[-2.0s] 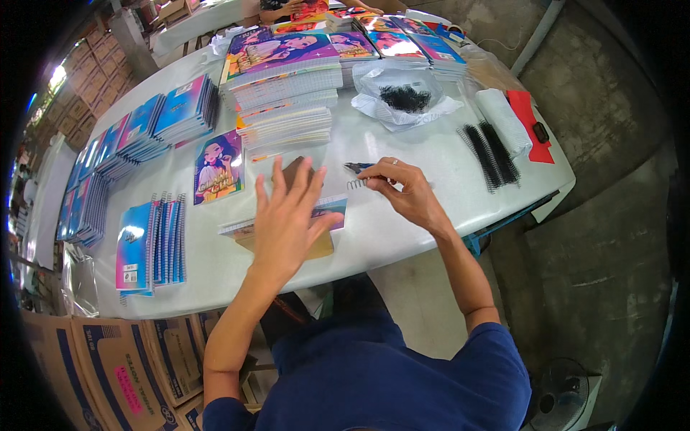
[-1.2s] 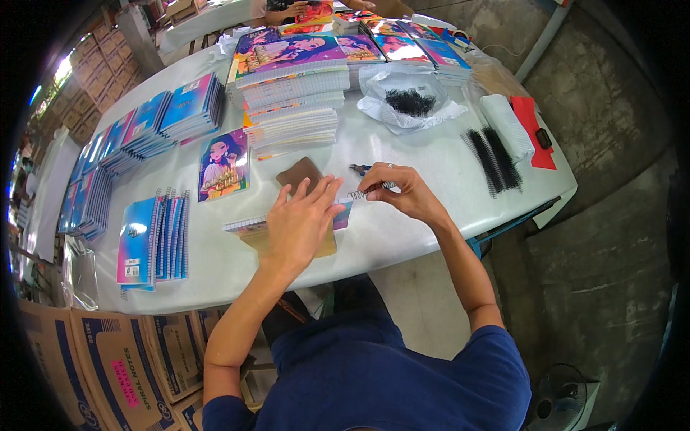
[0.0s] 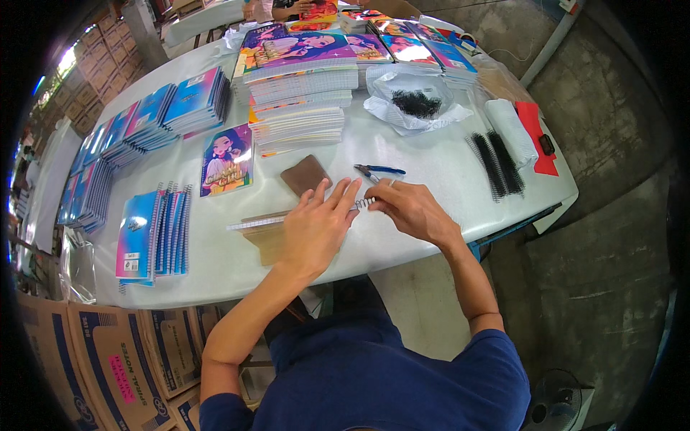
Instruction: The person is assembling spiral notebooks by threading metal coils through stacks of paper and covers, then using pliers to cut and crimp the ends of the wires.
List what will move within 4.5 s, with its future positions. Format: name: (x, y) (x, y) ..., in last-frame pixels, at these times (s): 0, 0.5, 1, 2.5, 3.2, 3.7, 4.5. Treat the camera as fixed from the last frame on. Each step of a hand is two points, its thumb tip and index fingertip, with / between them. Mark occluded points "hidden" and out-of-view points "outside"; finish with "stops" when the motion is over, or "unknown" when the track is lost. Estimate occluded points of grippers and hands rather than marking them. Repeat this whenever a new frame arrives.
Glam Girl notebook: (278, 221) (294, 219) (264, 221) (308, 217) (302, 215) (297, 215) (296, 215)
black spiral coil: (375, 201) (381, 208) (373, 196) (361, 197) (340, 197) (320, 200) (301, 208)
brown rubber pad: (305, 176) (306, 177) (340, 189) (311, 196) (292, 193) (286, 188) (263, 202)
left hand: (353, 215)/(358, 178) (373, 224)/(373, 178) (341, 215)/(325, 152) (309, 221)/(282, 162) (287, 219)/(254, 163) (268, 221)/(216, 182) (255, 218)/(219, 188)
right hand: (373, 210)/(375, 202) (324, 183)/(311, 172) (356, 190)/(339, 185) (322, 190)/(314, 191) (307, 189)/(301, 190) (289, 190)/(283, 189) (266, 196)/(262, 193)

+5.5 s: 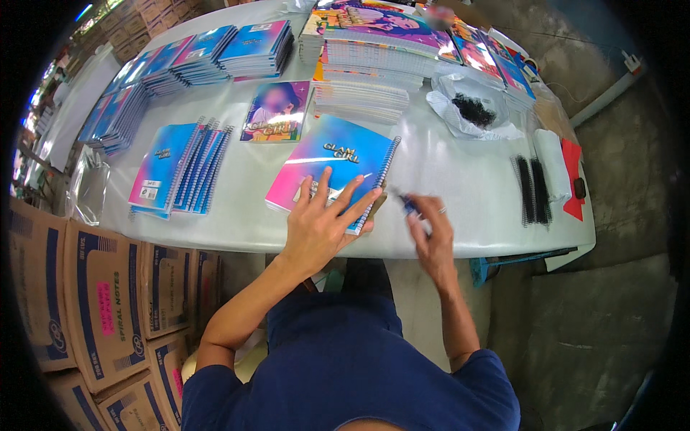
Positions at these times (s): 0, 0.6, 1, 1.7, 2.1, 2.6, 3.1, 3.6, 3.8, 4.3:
Glam Girl notebook: (334, 167) (318, 164) (132, 116) (140, 105) (166, 171) (161, 165) stops
Glam Girl notebook: (383, 26) (383, 26) (383, 26) (383, 26) (383, 26) (396, 30) (388, 29) (418, 15) (394, 22) (360, 170)
black spiral coil: (379, 183) (366, 175) (137, 115) (178, 158) (192, 171) (182, 167) stops
blue-handled pliers: (409, 204) (369, 234) (416, 155) (421, 160) stops
left hand: (365, 226)/(377, 190) (338, 212)/(361, 180) (136, 145)/(126, 113) (108, 128)/(122, 113) (148, 178)/(147, 155) (182, 118)/(182, 91) (276, 83)/(281, 47) (308, 73)/(290, 35) (310, 48)/(293, 32) (300, 172)/(302, 143)
right hand: (403, 218)/(409, 195) (386, 236)/(374, 237) (418, 163)/(426, 146) (168, 118)/(166, 112) (320, 31)/(317, 20) (426, 30)/(444, 38) (424, 29)/(439, 38) (441, 18)/(457, 15) (441, 41)/(456, 29) (390, 192)/(398, 175)

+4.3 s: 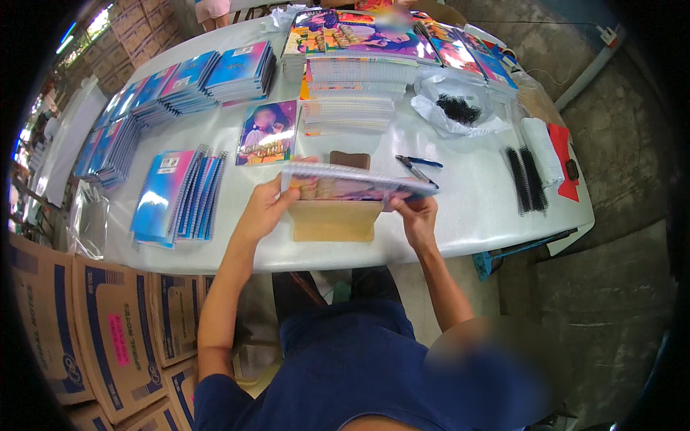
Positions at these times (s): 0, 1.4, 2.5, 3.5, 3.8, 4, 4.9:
Glam Girl notebook: (356, 183) (319, 193) (328, 203) (311, 195) (307, 194) (303, 194) (342, 196)
black spiral coil: hidden (426, 185) (412, 215) (424, 201) (418, 189) (414, 195) (392, 185)
brown rubber pad: (349, 161) (349, 161) (349, 161) (396, 177) (406, 172) (384, 179) (348, 174)
left hand: (299, 191)/(298, 162) (384, 202)/(390, 161) (400, 220)/(406, 183) (383, 203)/(382, 140) (379, 202)/(379, 138) (373, 205)/(370, 141) (339, 201)/(326, 133)
right hand: (387, 200)/(394, 183) (419, 189)/(416, 176) (416, 214)/(410, 219) (422, 179)/(398, 170) (443, 173)/(402, 173) (414, 177)/(385, 175) (371, 165)/(355, 170)

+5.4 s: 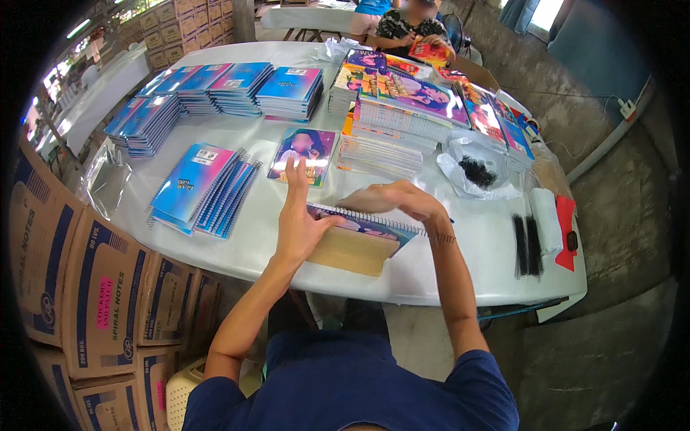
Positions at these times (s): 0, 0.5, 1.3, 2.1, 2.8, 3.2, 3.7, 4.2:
Glam Girl notebook: (361, 226) (362, 226) (346, 172) (342, 211) (202, 127) (201, 176) (193, 179) (193, 179)
Glam Girl notebook: (408, 93) (408, 93) (408, 93) (408, 93) (408, 93) (416, 93) (401, 126) (365, 226)
black spiral coil: (388, 222) (375, 220) (351, 152) (374, 226) (264, 200) (211, 188) stops
brown rubber pad: (364, 201) (353, 197) (380, 206) stops
blue-handled pliers: (450, 220) (450, 220) (427, 212) (387, 263) (427, 213) (435, 219) stops
left hand: (344, 221)/(305, 157) (325, 212)/(282, 165) (313, 179)/(321, 149) (352, 240)/(371, 207) (200, 173)/(202, 137) (199, 196)/(195, 159) (321, 142)/(310, 119) (335, 224)/(327, 186)
right hand: (378, 199)/(364, 199) (375, 191)/(353, 197) (418, 222)/(424, 205) (375, 277)/(376, 254) (437, 210)/(436, 203) (457, 101)/(461, 117) (444, 153)/(460, 157) (389, 253)/(401, 231)

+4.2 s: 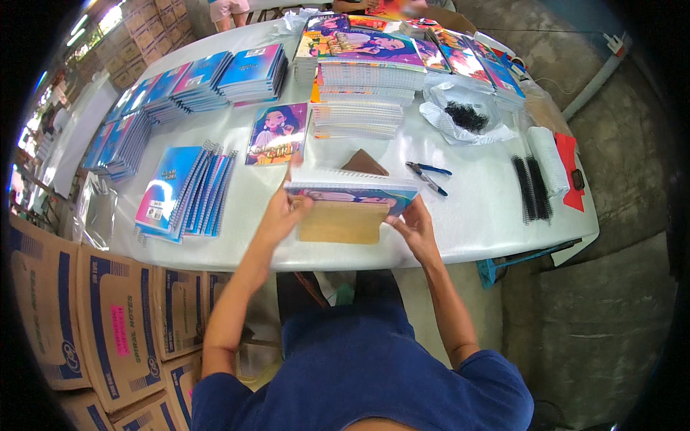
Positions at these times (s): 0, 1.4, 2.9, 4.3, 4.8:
Glam Girl notebook: (350, 194) (364, 193) (325, 198) (333, 200) (316, 199)
black spiral coil: hidden (517, 168) (446, 192) (428, 207) (429, 201)
brown rubber pad: (364, 165) (364, 165) (364, 165) (356, 174) (419, 181)
left hand: (318, 198)/(304, 161) (298, 213)/(274, 185) (402, 203)/(407, 162) (414, 218)/(423, 171) (393, 208)/(393, 145)
right hand: (383, 217)/(392, 193) (525, 170)/(528, 166) (429, 195)/(429, 183) (371, 185)/(352, 170) (448, 195)/(417, 188)

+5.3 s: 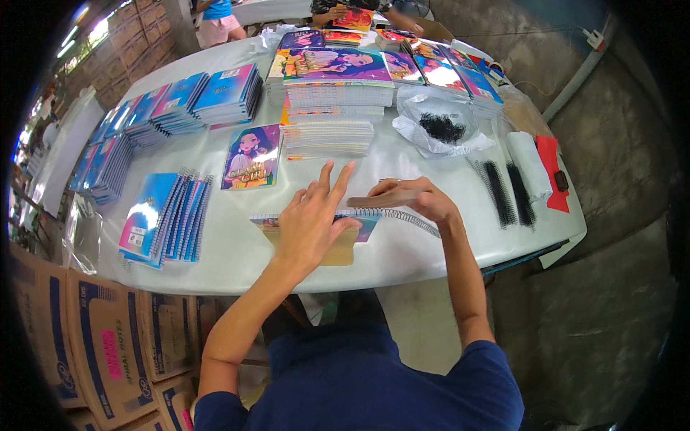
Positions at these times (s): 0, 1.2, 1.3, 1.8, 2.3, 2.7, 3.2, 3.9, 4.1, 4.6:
Glam Girl notebook: (286, 220) (338, 219) (337, 218) (333, 215) (331, 217) (331, 215) (332, 213) (294, 191) (295, 204) (294, 195)
black spiral coil: (397, 214) (376, 211) (374, 210) (351, 207) (333, 209) (324, 209) (326, 207) (331, 205) (331, 214) (327, 205)
brown rubber pad: (377, 200) (341, 197) (337, 201) (323, 191) (306, 193) (287, 189) (326, 185) (329, 176) stops
blue-handled pliers: (403, 190) (403, 190) (403, 190) (403, 190) (403, 190) (403, 190) (403, 190) (376, 229) (344, 263) (337, 253)
left hand: (359, 228)/(352, 164) (336, 225)/(326, 161) (333, 224)/(322, 159) (302, 223)/(270, 160) (288, 214)/(242, 171) (288, 217)/(236, 175) (277, 206)/(290, 188) (322, 239)/(319, 204) (323, 235)/(321, 203) (316, 232)/(314, 196)
right hand: (407, 204)/(378, 204) (376, 202)/(351, 198) (354, 205)/(338, 200) (335, 198)/(328, 194) (329, 192)/(313, 194) (314, 189)/(299, 191) (332, 204)/(326, 181) (376, 240)/(378, 215) (348, 269)/(345, 242) (345, 263)/(341, 238)

